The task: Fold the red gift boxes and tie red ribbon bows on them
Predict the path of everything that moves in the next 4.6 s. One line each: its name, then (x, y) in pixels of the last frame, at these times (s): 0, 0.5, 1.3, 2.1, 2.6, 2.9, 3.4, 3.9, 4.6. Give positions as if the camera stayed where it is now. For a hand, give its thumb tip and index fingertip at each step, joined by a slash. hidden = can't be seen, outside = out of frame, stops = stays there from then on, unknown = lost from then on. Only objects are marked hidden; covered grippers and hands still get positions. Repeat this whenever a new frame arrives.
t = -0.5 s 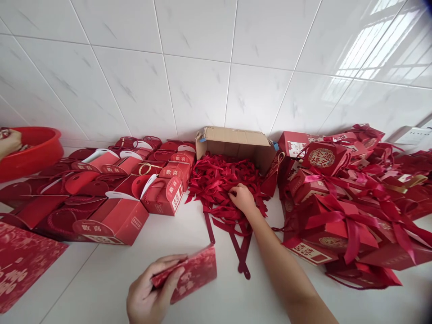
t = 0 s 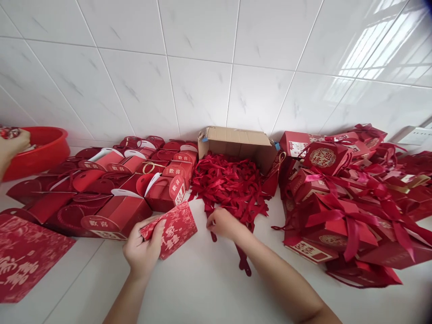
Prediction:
red floral gift box: (173, 229) (171, 226) (163, 227) (163, 227) (163, 227) (163, 227) (163, 227) (163, 227) (165, 232)
dark red handle strap: (213, 232) (220, 217) (198, 307) (200, 247) (202, 253) (200, 281) (179, 232) (192, 250) (194, 248)
small gold rivet: hidden (217, 212) (225, 229) (199, 238) (200, 237) (207, 230) (192, 251) (198, 239) (197, 244)
left hand: (162, 220)/(158, 218) (166, 220)/(145, 212) (188, 252)/(198, 256) (190, 241)/(199, 238) (193, 242)/(201, 243) (187, 241)/(192, 229) (187, 233)/(169, 217) (196, 242)/(192, 240) (151, 239)/(150, 239)
right hand: (213, 228)/(206, 230) (219, 212)/(216, 214) (228, 233)/(223, 226) (200, 251)/(197, 240) (206, 248)/(191, 246) (212, 236)/(205, 235) (192, 267)/(196, 261) (196, 244)/(199, 243) (195, 255)/(197, 242)

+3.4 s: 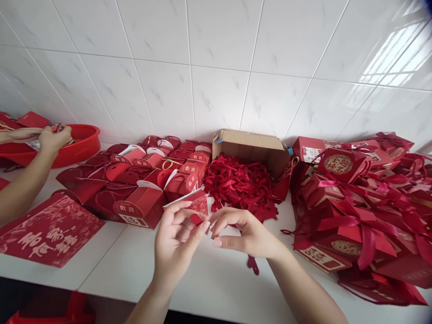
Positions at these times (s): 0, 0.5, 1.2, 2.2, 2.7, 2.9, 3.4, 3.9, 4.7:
red floral gift box: (189, 204) (189, 204) (186, 217) (194, 232) (194, 236) (194, 239) (200, 242) (205, 246) (201, 247)
dark red handle strap: (197, 220) (207, 237) (208, 235) (199, 219) (187, 223) (186, 227) (190, 231) (181, 242) (189, 275)
small gold rivet: (211, 234) (216, 224) (216, 228) hidden hidden hidden hidden hidden hidden
left hand: (206, 219)/(191, 204) (213, 229)/(210, 226) (174, 222)/(173, 222) (190, 222)/(191, 222) (191, 222)/(192, 222) (192, 226)/(194, 225) (198, 235)/(189, 225) (173, 249)/(166, 257) (193, 259)/(202, 253)
right hand: (212, 246)/(214, 243) (215, 229)/(217, 228) (214, 237)/(215, 227) (204, 231)/(203, 233) (202, 222)/(198, 230) (204, 221)/(199, 228) (200, 226)/(212, 225) (203, 231)/(218, 230) (206, 262)/(220, 258)

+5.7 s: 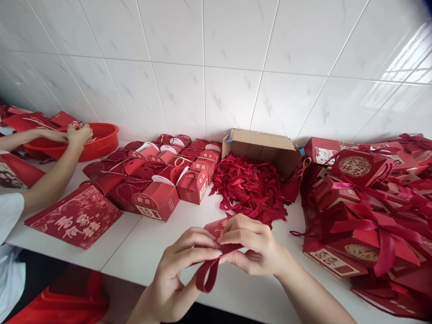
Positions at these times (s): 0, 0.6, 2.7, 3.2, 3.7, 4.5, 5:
red floral gift box: (78, 216) (78, 216) (78, 216) (78, 216) (183, 269) (209, 236) (202, 223)
pile of red ribbons: (248, 187) (248, 187) (248, 187) (248, 187) (248, 187) (248, 187) (247, 178)
left hand: (206, 271)/(222, 259) (207, 262)/(224, 261) unknown

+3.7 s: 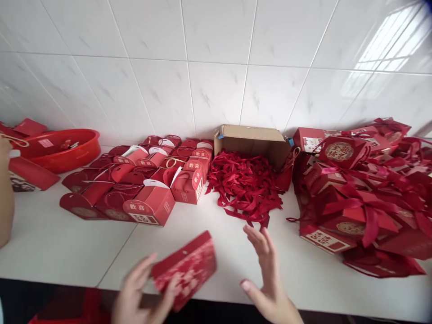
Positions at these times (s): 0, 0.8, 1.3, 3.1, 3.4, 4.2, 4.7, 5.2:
red floral gift box: (188, 270) (213, 232) (204, 221) (179, 214) stops
pile of red ribbons: (244, 184) (244, 184) (241, 174) hidden (245, 177) (248, 171) (249, 175) (248, 181)
left hand: (171, 275)/(152, 252) (194, 230)/(194, 230) (187, 216)/(184, 217) unknown
right hand: (250, 275)/(267, 231) (255, 221)/(249, 203) (243, 179)/(244, 175) unknown

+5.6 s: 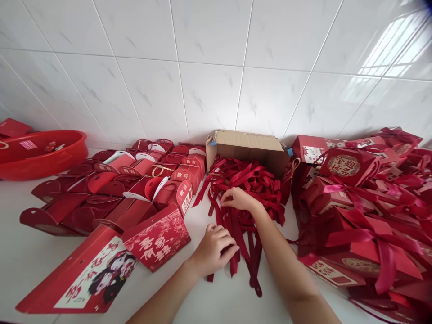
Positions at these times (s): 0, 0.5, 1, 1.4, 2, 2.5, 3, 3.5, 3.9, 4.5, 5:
red floral gift box: (158, 238) (158, 238) (158, 238) (158, 238) (158, 238) (158, 238) (158, 238) (166, 240) (200, 274) (206, 274) (216, 296)
dark red handle strap: hidden hidden hidden (213, 262) (219, 323) (211, 313) outside outside (194, 294) (190, 281) (188, 291)
small gold rivet: hidden hidden hidden (230, 179) (230, 265) (224, 282) (217, 304) (223, 318) (201, 278) (203, 271) hidden
left hand: (237, 245)/(236, 250) (241, 262)/(238, 267) (237, 257)/(233, 257) (225, 226)/(227, 226) (218, 264)/(227, 264) (215, 273)/(222, 277) (204, 293)/(210, 300) (153, 239)/(133, 218) (189, 268)/(192, 268) (202, 279)/(188, 264) (170, 296)/(166, 304)
right hand: (223, 199)/(221, 198) (228, 196)/(221, 196) (222, 193)/(216, 191) (229, 182)/(226, 176) (231, 277)/(231, 250) (221, 299)/(227, 283) (213, 318)/(221, 306) outside/(225, 317) (203, 283)/(203, 283) (204, 274)/(216, 266) (222, 292)/(237, 290)

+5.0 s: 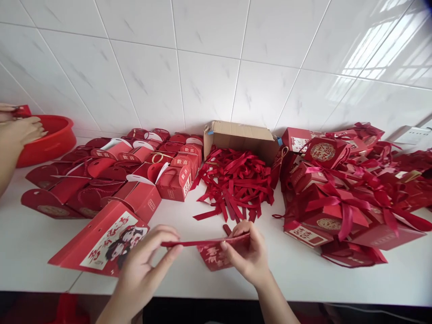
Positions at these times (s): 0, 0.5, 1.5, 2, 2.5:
red floral gift box: (217, 254) (223, 259) (226, 248) (226, 251) (223, 252)
dark red handle strap: (197, 243) (207, 265) (210, 291) stops
left hand: (183, 247)/(180, 253) (202, 254)/(217, 248) (204, 268)/(225, 272) (213, 265)/(222, 271) (209, 277)/(221, 275)
right hand: (225, 244)/(236, 241) (225, 277)/(239, 271) (226, 274)/(238, 275) stops

